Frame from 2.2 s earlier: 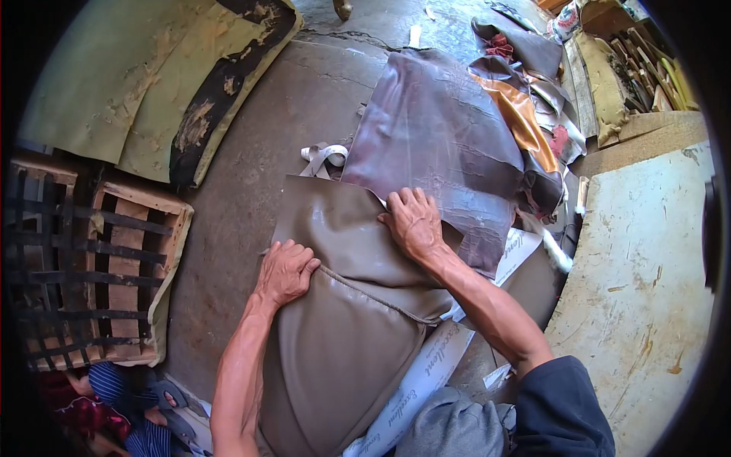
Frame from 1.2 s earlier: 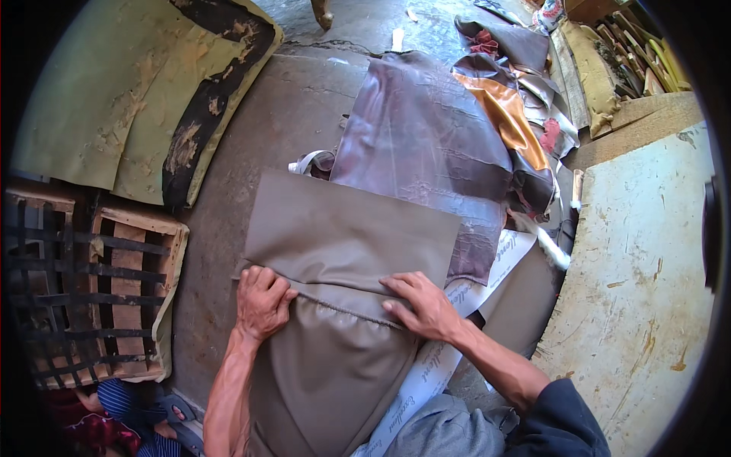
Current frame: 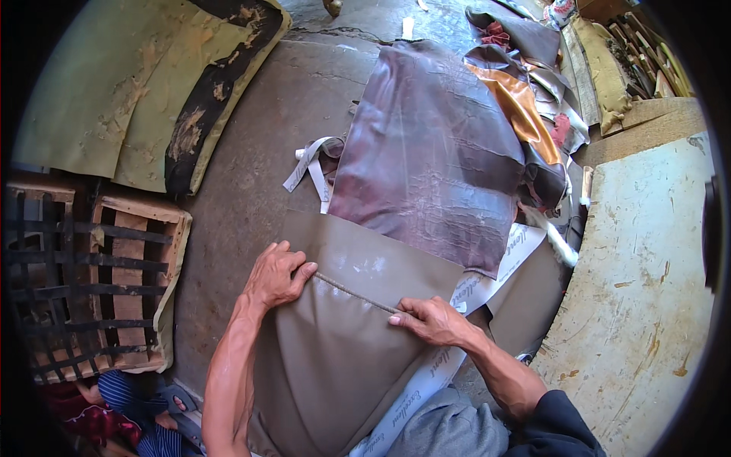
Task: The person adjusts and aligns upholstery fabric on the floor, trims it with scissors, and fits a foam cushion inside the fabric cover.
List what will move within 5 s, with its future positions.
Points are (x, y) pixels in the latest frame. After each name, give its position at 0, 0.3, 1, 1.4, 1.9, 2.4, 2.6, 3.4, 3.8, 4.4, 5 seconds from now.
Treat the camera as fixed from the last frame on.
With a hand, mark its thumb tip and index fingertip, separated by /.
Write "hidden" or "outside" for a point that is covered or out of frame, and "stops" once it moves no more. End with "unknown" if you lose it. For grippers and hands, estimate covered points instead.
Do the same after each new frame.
taupe faux-leather cushion cover: (348, 326) (354, 325) (351, 340) (352, 346) (347, 356) (339, 361) (338, 360) (338, 354) (337, 355) (327, 359) (328, 357)
left hand: (312, 263)/(296, 270) (314, 254)/(301, 265) (400, 313)/(386, 284) (420, 315)/(393, 278) (418, 313)/(392, 277) (419, 310)/(393, 275) stops
right hand: (390, 317)/(406, 319) (404, 315)/(421, 314) (402, 301)/(424, 306) (452, 318)/(455, 305) (445, 325)/(451, 309) (443, 319)/(442, 303) (442, 319)/(441, 306) (438, 305)/(439, 299) (435, 301)/(434, 298) (440, 298)/(438, 295) (443, 302)/(447, 292)

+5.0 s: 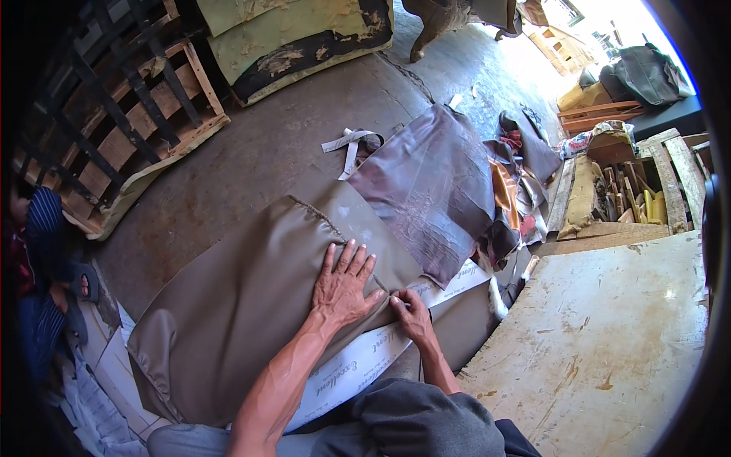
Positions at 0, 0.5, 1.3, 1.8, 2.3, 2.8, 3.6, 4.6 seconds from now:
taupe faux-leather cushion cover: (268, 304) (270, 302) (309, 308) (305, 295) (374, 250) (348, 263) (309, 281) hidden
right hand: (391, 297)/(395, 293) (390, 306)/(392, 300) (410, 401)/(417, 390) (407, 402)/(417, 393) unknown

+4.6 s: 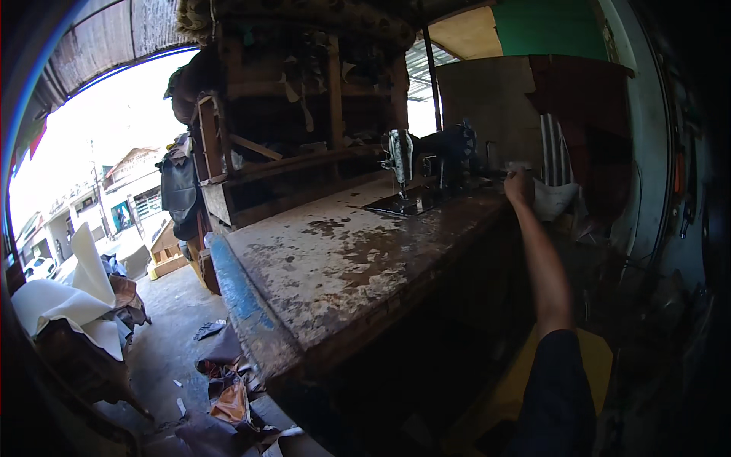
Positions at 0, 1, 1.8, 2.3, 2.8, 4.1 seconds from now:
right hand: (505, 168)/(512, 166) (560, 189)/(561, 181) unknown

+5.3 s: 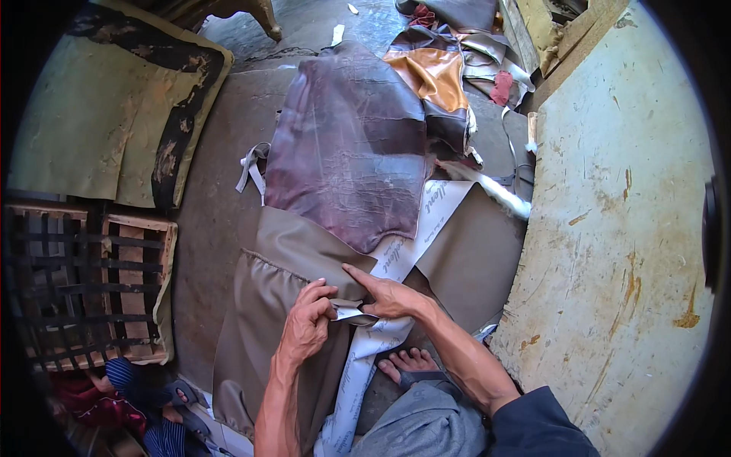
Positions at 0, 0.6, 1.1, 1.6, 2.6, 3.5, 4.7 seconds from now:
left hand: (322, 313)/(331, 312) (328, 307)/(342, 282) (335, 303)/(334, 287) (330, 306)/(326, 298) (325, 308)/(320, 300) (294, 288)/(296, 290) (291, 288)/(288, 293)
right hand: (365, 309)/(347, 263) (374, 357)/(364, 340) (344, 369)/(339, 359) (348, 333)/(344, 317) (326, 379)/(312, 362) (301, 394)/(285, 374) (297, 347)/(301, 327)

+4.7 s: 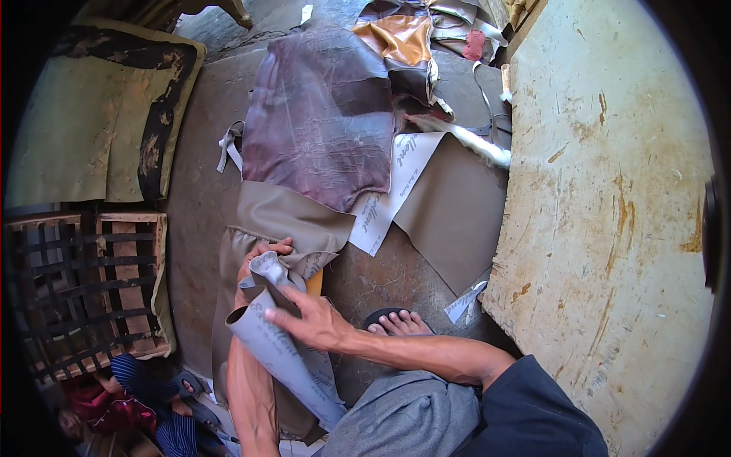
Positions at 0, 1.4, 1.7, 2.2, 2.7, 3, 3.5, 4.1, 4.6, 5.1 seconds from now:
taupe faux-leather cushion cover: (274, 299) (283, 308) (283, 305) (283, 304) (284, 303) (285, 302) (284, 302) (282, 300) (278, 306) (269, 326)
left hand: (270, 256)/(268, 262) (318, 272)/(309, 259) (321, 270)/(312, 257) (322, 277)/(314, 263) (314, 266)/(301, 243) (323, 268)/(306, 241) (337, 258)/(313, 232) (341, 256)/(316, 231) (351, 260)/(314, 230) (330, 289)/(296, 263)
right hand: (276, 314)/(282, 295) (374, 270)/(377, 265) (368, 257)/(373, 238) (339, 260)/(340, 257) (339, 245)/(342, 246) (342, 247)/(341, 244) (348, 243)/(344, 242) (348, 241)/(349, 240) (341, 249)/(344, 238) (333, 241)/(331, 220)

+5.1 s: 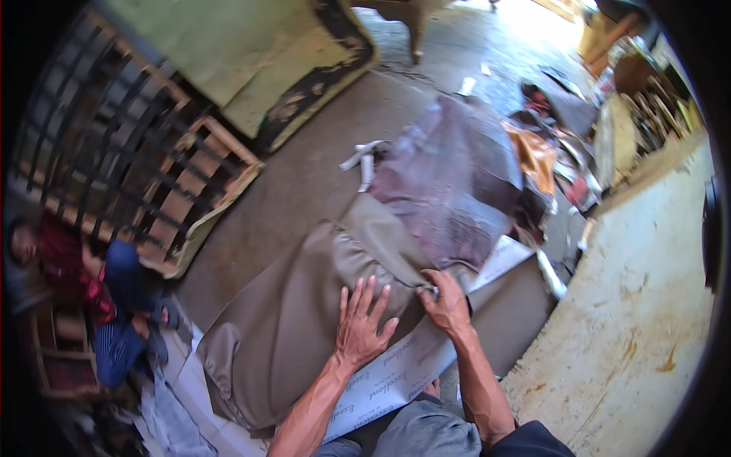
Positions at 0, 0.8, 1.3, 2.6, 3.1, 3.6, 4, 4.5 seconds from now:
taupe faux-leather cushion cover: (320, 320) (306, 316) (317, 251) outside outside outside (359, 449) outside
left hand: (393, 321)/(382, 285) (218, 366)/(218, 376) (206, 222)/(195, 218) (333, 392)/(348, 378) (394, 378)/(398, 361) (429, 338)/(412, 335) (416, 325)/(411, 320) (399, 328)/(399, 324)
right hand: (420, 285)/(427, 268) (404, 255)/(420, 235) (431, 273)/(456, 267) unknown

